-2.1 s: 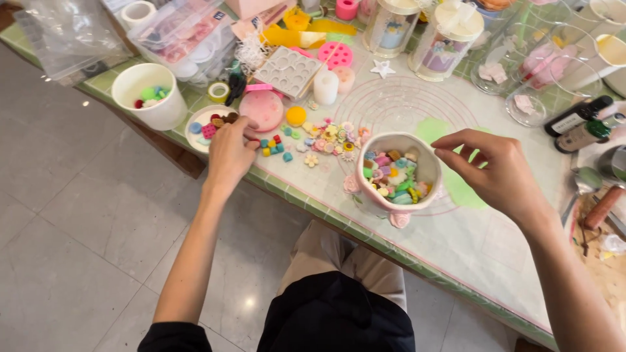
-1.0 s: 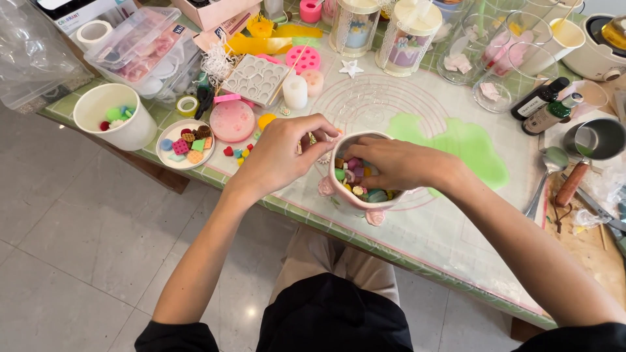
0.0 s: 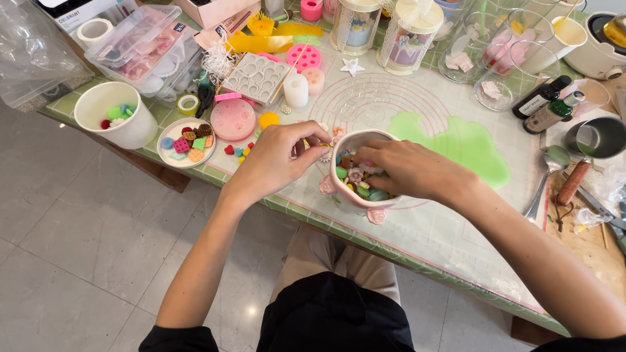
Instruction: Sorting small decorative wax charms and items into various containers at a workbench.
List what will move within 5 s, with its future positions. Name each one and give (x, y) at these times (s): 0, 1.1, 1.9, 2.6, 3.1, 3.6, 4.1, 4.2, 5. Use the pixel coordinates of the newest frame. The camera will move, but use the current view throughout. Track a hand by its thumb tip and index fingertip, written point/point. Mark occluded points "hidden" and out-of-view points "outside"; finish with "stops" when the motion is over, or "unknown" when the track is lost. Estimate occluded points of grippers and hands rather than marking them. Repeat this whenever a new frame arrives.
white daisy wax charm: hidden (381, 158) (337, 94) (360, 100) (263, 92) (116, 110) (122, 124) stops
small pink wax charm: hidden (401, 166) hidden hidden (427, 171) (420, 165) (411, 168) (407, 171) (226, 130)
left hand: (326, 152)/(327, 140) (363, 172)/(373, 164) (328, 88)/(327, 74) (355, 92)/(355, 90) (247, 90)/(239, 66) (106, 107)/(86, 92) (118, 114)/(100, 98) (142, 104)/(130, 88) (229, 137)/(223, 123)
right hand: (371, 182)/(352, 161) (411, 160)/(392, 158) (421, 132)/(409, 118) (511, 185)/(500, 174) (435, 177)/(419, 168) (428, 162)/(407, 160) (419, 171)/(405, 164) (415, 172)/(399, 164) (384, 175)/(374, 159)

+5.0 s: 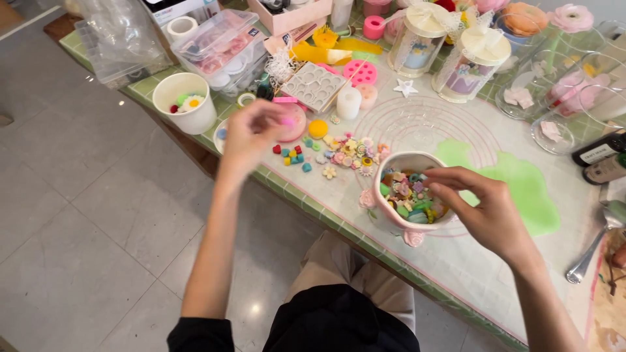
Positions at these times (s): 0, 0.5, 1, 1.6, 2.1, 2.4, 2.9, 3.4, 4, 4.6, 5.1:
small pink wax charm: (288, 121) (251, 130) (246, 134) (248, 132) (250, 130) (251, 129) (258, 134) stops
left hand: (289, 128)/(286, 114) (250, 130)/(245, 118) (246, 131)/(237, 117) (280, 136)/(276, 119) (247, 119)/(238, 102) (264, 130)/(259, 108) (428, 190)/(439, 174) (420, 193)/(437, 181) (421, 191)/(436, 185) (423, 159)/(430, 153) (419, 168)/(425, 159)
right hand: (434, 189)/(426, 171) (421, 200)/(415, 184) (419, 204)/(413, 184) (427, 204)/(419, 186) (433, 203)/(425, 185) (451, 189)/(442, 178) (546, 192)/(502, 180) (551, 210)/(502, 201) (608, 216)/(559, 208) (487, 244)/(476, 236) (484, 232)/(474, 222)

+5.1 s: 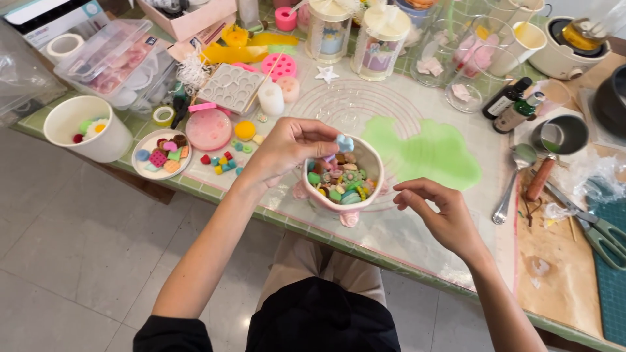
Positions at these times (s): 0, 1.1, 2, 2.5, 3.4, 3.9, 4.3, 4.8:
light blue flower charm: (344, 143) (249, 136) hidden hidden hidden hidden hidden hidden
left hand: (334, 149)/(340, 139) (241, 131)/(250, 122) (234, 145)/(244, 127) (158, 134)/(165, 115) (348, 200)/(364, 177) (339, 201)/(355, 178) (335, 199)/(358, 172) (333, 196)/(353, 173)
right hand: (406, 196)/(397, 189) (415, 189)/(405, 183) (414, 191)/(405, 185) (411, 189)/(401, 183) (460, 188)/(450, 183) (542, 179)/(532, 173) (532, 182)/(522, 176) (559, 149)/(550, 144)

